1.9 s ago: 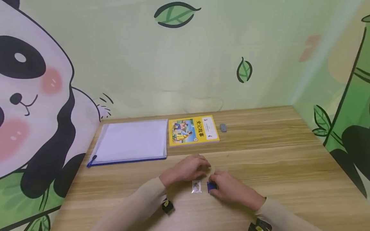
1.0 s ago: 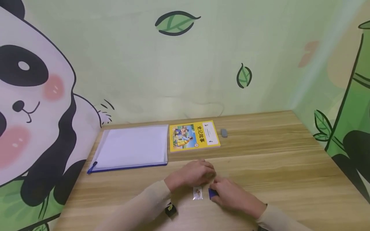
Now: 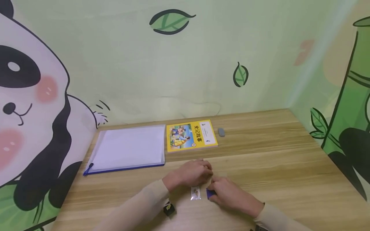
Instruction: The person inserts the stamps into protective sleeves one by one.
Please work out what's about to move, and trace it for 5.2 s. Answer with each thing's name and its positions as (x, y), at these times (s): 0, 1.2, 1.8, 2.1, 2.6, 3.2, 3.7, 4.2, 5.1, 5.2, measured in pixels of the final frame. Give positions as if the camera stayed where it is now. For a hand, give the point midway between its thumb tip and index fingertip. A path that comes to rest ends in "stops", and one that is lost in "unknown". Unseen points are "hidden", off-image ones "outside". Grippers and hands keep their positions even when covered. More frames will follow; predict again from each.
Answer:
dark blue stamp: (211, 193) (213, 193) (215, 188) (216, 186) (218, 175) (216, 172) (215, 164) (214, 158) (211, 150) (211, 149)
left hand: (207, 172) (201, 164) (200, 157) (200, 156) (200, 155) (200, 157) (199, 155) stops
right hand: (204, 189) (205, 189) (207, 187) (207, 186) (210, 173) (211, 166) (211, 160) (211, 154) (209, 148) (209, 147)

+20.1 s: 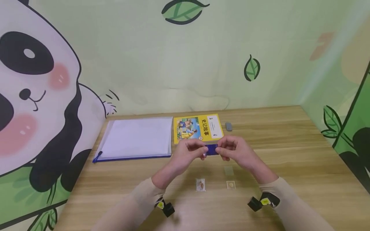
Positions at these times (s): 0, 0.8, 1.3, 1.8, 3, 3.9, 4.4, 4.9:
dark blue stamp: (212, 150) (213, 150) (213, 151) (213, 153) (211, 158) (214, 165) (213, 175) (213, 183)
clear plastic stamp sleeve: (210, 150) (211, 151) (212, 152) (213, 154) (211, 159) (214, 165) (213, 175) (213, 183)
left hand: (204, 146) (205, 145) (206, 148) (208, 153) (207, 152) (207, 157) (206, 166) (205, 173)
right hand: (212, 146) (214, 147) (213, 147) (212, 146) (208, 151) (208, 158) (208, 167) (209, 174)

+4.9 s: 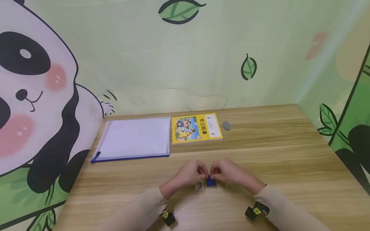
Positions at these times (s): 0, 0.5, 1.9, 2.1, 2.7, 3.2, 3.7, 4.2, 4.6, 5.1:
left hand: (203, 172) (203, 173) (203, 171) (204, 170) (209, 172) (213, 172) (215, 169) stops
right hand: (207, 172) (207, 174) (209, 168) (211, 165) (216, 160) (220, 162) (222, 167) (224, 170) (225, 172) (224, 176)

